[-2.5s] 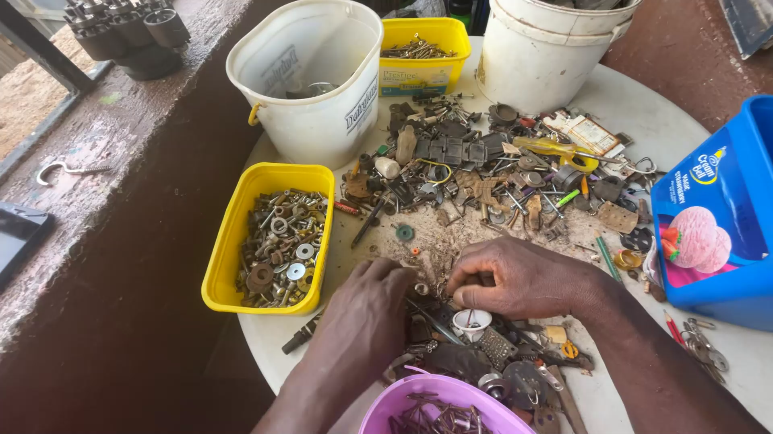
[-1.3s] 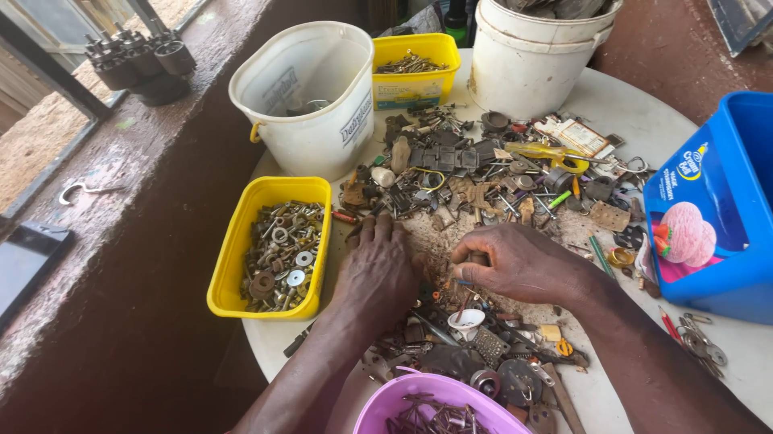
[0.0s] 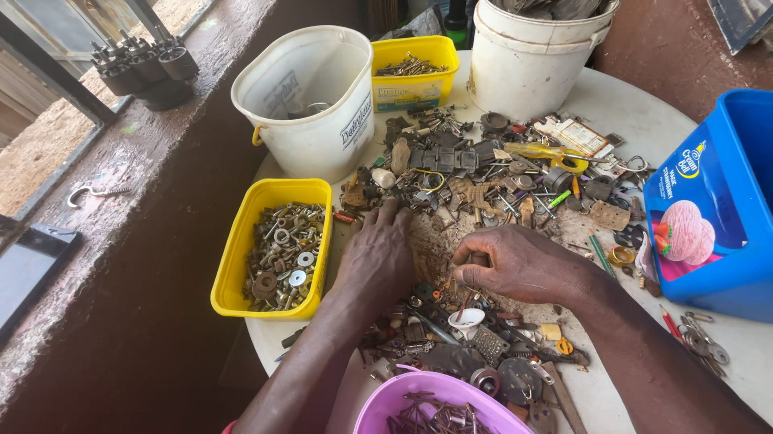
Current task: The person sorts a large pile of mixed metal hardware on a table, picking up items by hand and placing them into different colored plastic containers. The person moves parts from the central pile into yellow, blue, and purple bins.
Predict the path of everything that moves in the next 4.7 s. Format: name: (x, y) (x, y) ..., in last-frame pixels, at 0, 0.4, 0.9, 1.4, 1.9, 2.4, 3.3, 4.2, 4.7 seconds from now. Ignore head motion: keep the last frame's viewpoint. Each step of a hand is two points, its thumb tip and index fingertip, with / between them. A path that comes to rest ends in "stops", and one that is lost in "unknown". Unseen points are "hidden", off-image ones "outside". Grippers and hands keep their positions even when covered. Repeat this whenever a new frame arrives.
left hand: (391, 247)/(408, 216) (386, 256)/(406, 222) (397, 317)/(423, 284) (399, 369)/(374, 302) (331, 359)/(343, 321) (341, 349)/(355, 319) (397, 266)/(412, 239) (390, 330)/(421, 302) (363, 320)/(396, 307)
right hand: (458, 264)/(455, 269) (459, 265)/(455, 268) (461, 295)/(474, 309) (453, 240)/(433, 225) (490, 229)/(455, 222) (510, 233)/(481, 227) (536, 227)/(514, 225) (510, 261)/(516, 264) (483, 242)/(462, 230)

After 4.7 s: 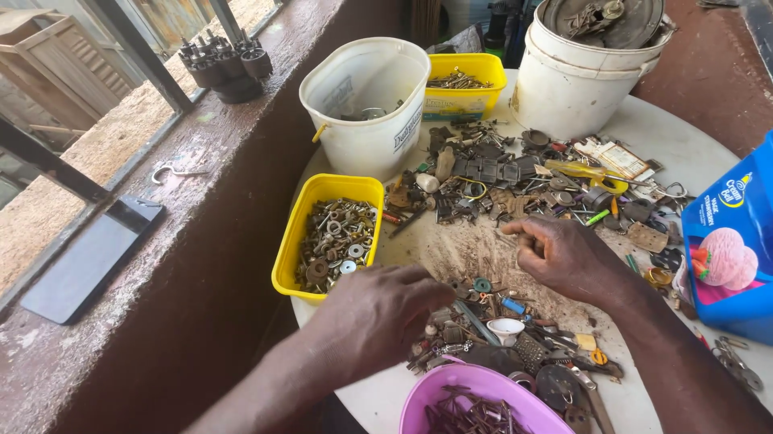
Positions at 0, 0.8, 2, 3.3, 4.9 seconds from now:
dark metal rod: (407, 223) (407, 223) (407, 223) (407, 223) (430, 250)
left hand: (420, 311)/(451, 303) (365, 280)/(375, 269) (348, 308)/(335, 304) stops
right hand: (526, 253)/(504, 239) (509, 248)/(503, 240) (477, 257)/(472, 250) (437, 219)/(437, 212) (426, 239)/(419, 226)

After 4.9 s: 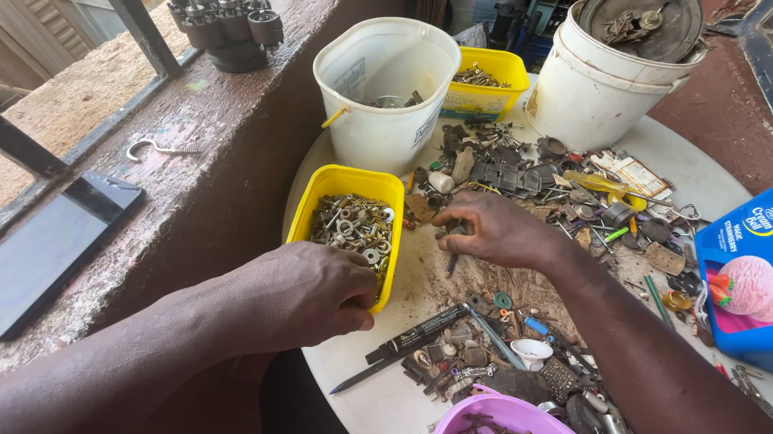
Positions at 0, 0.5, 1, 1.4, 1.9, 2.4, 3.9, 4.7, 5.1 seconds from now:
small black plastic piece: hidden hidden hidden hidden hidden hidden hidden (488, 235) (509, 307)
left hand: (370, 322)/(356, 313) (370, 321)/(355, 314) (350, 255)/(334, 265) (306, 207)/(312, 189) (299, 204)/(312, 183) stops
right hand: (445, 245)/(435, 229) (564, 161)/(547, 152) (748, 162)/(718, 150) (417, 197)/(406, 188) (489, 225)/(472, 212) (487, 206)/(477, 195) (537, 226)/(521, 226) (509, 237)/(485, 231) (513, 277)/(490, 284)

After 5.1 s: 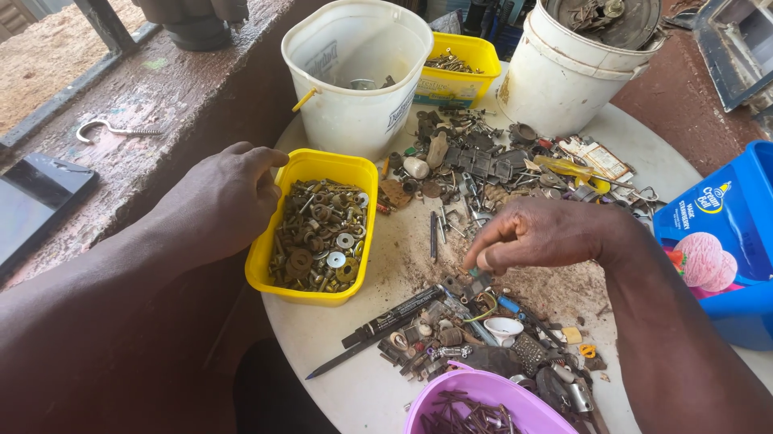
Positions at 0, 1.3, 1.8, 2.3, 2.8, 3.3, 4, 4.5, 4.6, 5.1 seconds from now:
small silver metal pins: hidden (442, 248) (442, 248) (442, 246) (446, 243) (450, 235) (714, 140) hidden hidden hidden
right hand: (483, 253)/(462, 261) (473, 216)/(464, 217) (451, 228)/(452, 231) (443, 235)/(448, 239) (453, 248)/(449, 244) (463, 247)/(448, 233) (705, 159)/(688, 136) (707, 161)/(695, 143) (583, 178)/(570, 169) (480, 232)/(462, 219)

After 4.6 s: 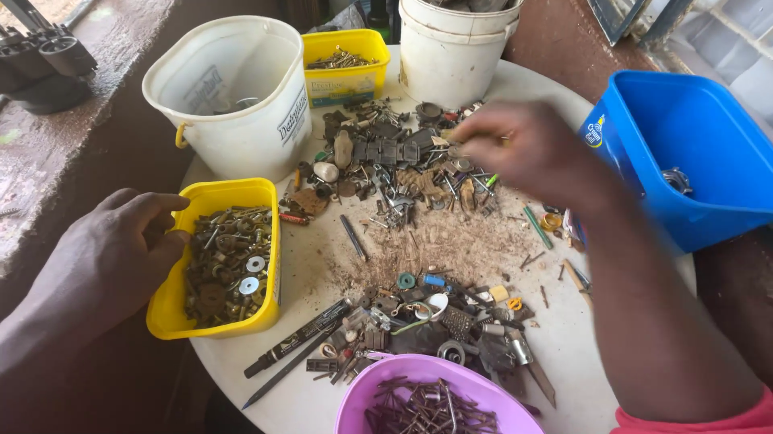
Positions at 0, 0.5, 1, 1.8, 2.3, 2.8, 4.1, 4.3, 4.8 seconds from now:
small shiny metal fitting: hidden (391, 216) (426, 197) hidden hidden hidden hidden hidden hidden
right hand: (471, 153)/(460, 147) (402, 225)/(386, 216) (439, 206)/(426, 192) (407, 217)/(400, 205) (429, 199)/(420, 194) (435, 198)/(427, 189) (441, 215)/(435, 212) (449, 197)/(444, 192) (433, 223)/(434, 227)

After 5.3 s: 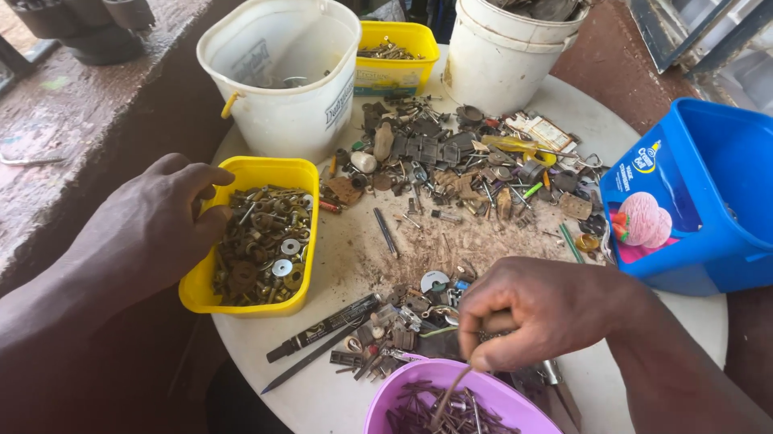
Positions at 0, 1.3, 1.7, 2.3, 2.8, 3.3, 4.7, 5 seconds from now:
long rusty nail: (451, 393) (434, 402) stops
thin silver screw: hidden hidden hidden hidden (485, 214) (525, 177) hidden hidden
right hand: (472, 358)/(468, 350) (473, 208)/(475, 214) (477, 216)/(474, 216) (703, 125)/(710, 122) (491, 210)/(497, 224) (529, 180)/(518, 160) (530, 174)/(519, 174) (524, 192)/(523, 196)

